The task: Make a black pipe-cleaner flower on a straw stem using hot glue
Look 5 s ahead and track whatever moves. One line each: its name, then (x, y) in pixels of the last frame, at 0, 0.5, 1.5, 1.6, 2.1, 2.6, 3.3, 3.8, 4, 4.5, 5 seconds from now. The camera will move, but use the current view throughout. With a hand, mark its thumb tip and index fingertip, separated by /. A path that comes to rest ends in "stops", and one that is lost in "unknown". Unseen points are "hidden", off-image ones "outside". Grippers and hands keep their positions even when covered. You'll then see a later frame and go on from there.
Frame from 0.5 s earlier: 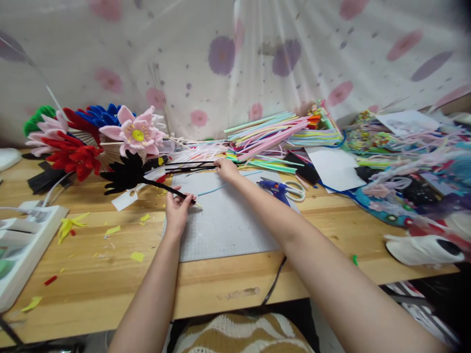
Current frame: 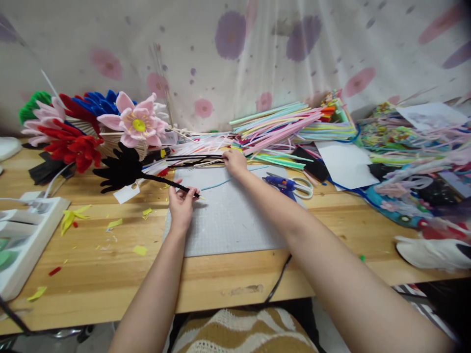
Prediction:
black pipe-cleaner flower with stem: (134, 173) (137, 173) (131, 175) (137, 175) (165, 175) (156, 174) (139, 201) (137, 194) (150, 193) (154, 192) (163, 185)
black pipe cleaner: (194, 159) (211, 145) (223, 201) (230, 206) (236, 207) (234, 207) (263, 227) (286, 229) (297, 230) (272, 213) (247, 205)
left hand: (194, 188)/(182, 181) (201, 189)/(186, 181) (198, 191)/(183, 186) (202, 192)/(187, 187) (212, 197)/(198, 189) (211, 197)/(195, 189) (198, 193)/(180, 196) (201, 193)/(183, 194) (207, 194)/(191, 195) (204, 193)/(194, 194) (215, 209)/(214, 202)
right hand: (225, 159)/(222, 159) (230, 168)/(227, 166) (219, 194)/(214, 194) (222, 198)/(220, 199) (222, 196)/(221, 198) (220, 196)/(219, 198) (207, 210)/(206, 212) (220, 195)/(218, 197) (224, 194)/(221, 195) (231, 205)/(230, 208) (235, 200)/(232, 202)

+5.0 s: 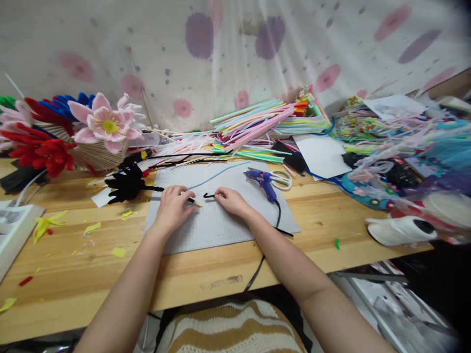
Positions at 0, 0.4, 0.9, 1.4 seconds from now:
black pipe-cleaner flower with stem: (140, 185) (135, 187) (129, 190) (125, 196)
black pipe cleaner: (212, 196) (213, 196) (214, 194) (227, 164)
left hand: (196, 206)/(194, 200) (195, 198)/(193, 201) (189, 197)/(190, 199) (184, 202)/(183, 202)
right hand: (216, 196)/(214, 198) (217, 196)/(215, 199) (218, 195)/(216, 197) (186, 163)/(185, 167)

